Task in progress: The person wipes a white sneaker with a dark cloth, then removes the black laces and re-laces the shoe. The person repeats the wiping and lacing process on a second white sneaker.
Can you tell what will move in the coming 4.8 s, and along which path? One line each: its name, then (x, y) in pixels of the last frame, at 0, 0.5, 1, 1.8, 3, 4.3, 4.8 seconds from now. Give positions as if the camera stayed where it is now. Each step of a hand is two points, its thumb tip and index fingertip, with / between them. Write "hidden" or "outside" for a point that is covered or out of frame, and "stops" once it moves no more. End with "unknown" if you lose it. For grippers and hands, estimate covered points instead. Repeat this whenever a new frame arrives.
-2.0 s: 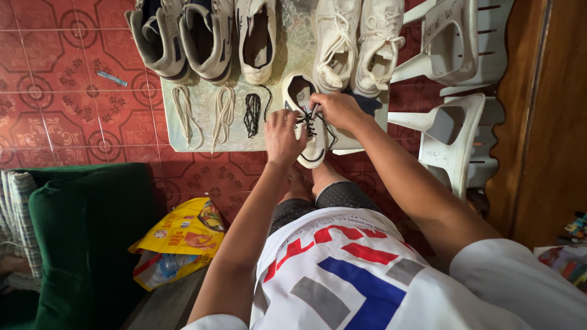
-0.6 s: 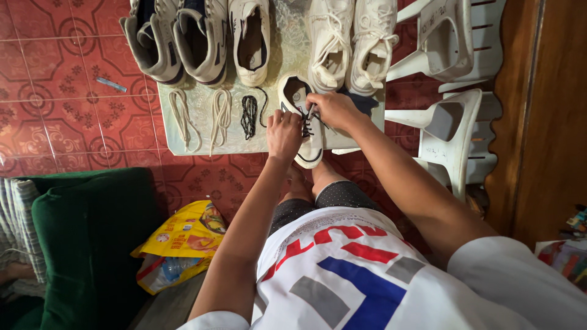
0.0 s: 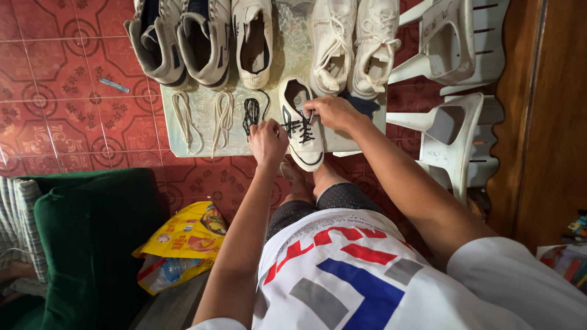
left hand: (280, 128)/(277, 130) (282, 115)/(278, 117) (281, 111)/(274, 109) (276, 123)/(271, 126) (303, 119)/(299, 116) (293, 123)/(299, 117) (288, 122)/(293, 118)
right hand: (325, 111)/(311, 115) (325, 113)/(308, 114) (318, 116)/(308, 113) (317, 115)/(305, 115) (310, 124)/(306, 114) (303, 128)/(306, 126) (300, 129)/(300, 125)

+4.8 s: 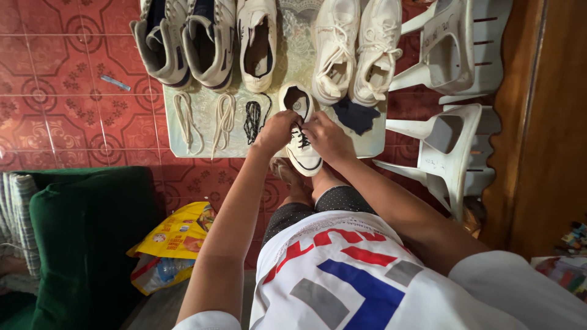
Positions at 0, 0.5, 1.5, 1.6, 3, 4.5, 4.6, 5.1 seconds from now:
left hand: (292, 125)/(298, 121) (292, 125)/(297, 122) (292, 126)/(298, 123) (292, 126)/(298, 123) (289, 123)/(295, 118) (311, 136)/(307, 133) (307, 134)/(306, 131) (295, 138)/(292, 139)
right hand: (304, 132)/(305, 127) (315, 129)/(317, 127) (325, 121)/(328, 118) (335, 122)/(339, 120) (302, 127)/(303, 122) (323, 123)/(307, 112) (320, 124)/(308, 119) (320, 125)/(317, 122)

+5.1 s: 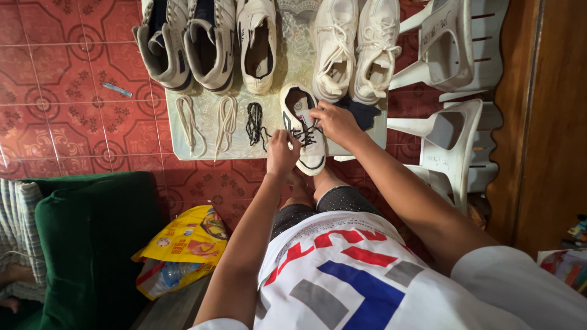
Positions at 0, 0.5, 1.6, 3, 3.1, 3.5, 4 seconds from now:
left hand: (293, 137)/(290, 139) (307, 131)/(306, 128) (304, 135)/(303, 132) (265, 136)/(265, 138) (265, 137)/(263, 136) (306, 136)/(307, 129) (294, 134)/(291, 132)

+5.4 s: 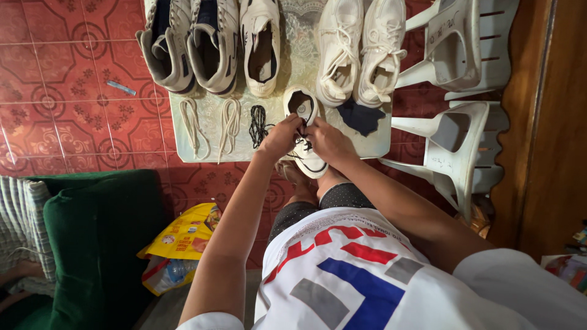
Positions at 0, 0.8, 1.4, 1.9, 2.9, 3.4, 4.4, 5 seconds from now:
right hand: (308, 137)/(306, 133) (306, 141)/(304, 133) (343, 126)/(350, 126) (310, 133)/(309, 137) (309, 135)/(311, 135) (325, 133)/(330, 130) (305, 133)/(308, 131) (324, 131)/(327, 128)

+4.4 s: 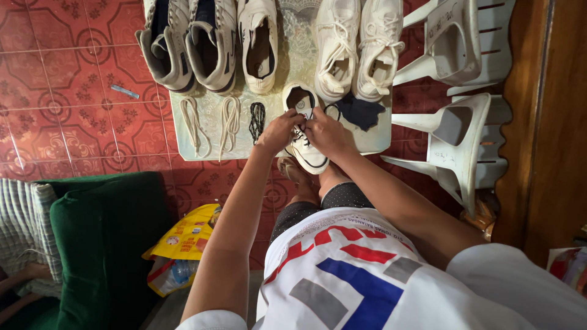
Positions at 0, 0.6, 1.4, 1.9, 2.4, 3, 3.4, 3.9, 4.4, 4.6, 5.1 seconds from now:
left hand: (295, 134)/(302, 123) (297, 138)/(302, 121) (298, 132)/(301, 120) (308, 146)/(303, 139) (310, 142)/(308, 138) (296, 146)/(292, 146) (308, 140)/(310, 132) (282, 149)/(281, 148) (309, 139)/(306, 134) (306, 140)/(304, 136) (287, 138)/(283, 133)
right hand: (304, 130)/(307, 128) (323, 127)/(327, 125) (328, 124)/(333, 120) (321, 132)/(305, 118) (324, 128)/(310, 127) (321, 130)/(315, 131) (324, 126)/(312, 126) (324, 128)/(316, 131) (324, 126)/(310, 125) stops

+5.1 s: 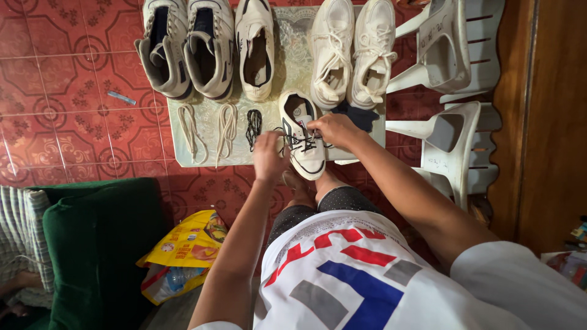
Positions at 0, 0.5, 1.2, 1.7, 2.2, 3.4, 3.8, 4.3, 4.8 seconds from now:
left hand: (285, 142)/(281, 136) (307, 142)/(305, 139) (308, 143)/(308, 136) (299, 141)/(296, 142) (293, 136)/(289, 138) (301, 137)/(299, 137) (268, 124)/(263, 113) (291, 135)/(297, 130) (287, 136)/(296, 136)
right hand: (322, 131)/(309, 130) (323, 130)/(308, 126) (319, 132)/(310, 128) (322, 133)/(315, 133) (321, 135)/(307, 129) (320, 134)/(307, 134) (311, 138)/(307, 133) (304, 145)/(306, 142) (319, 141)/(324, 141)

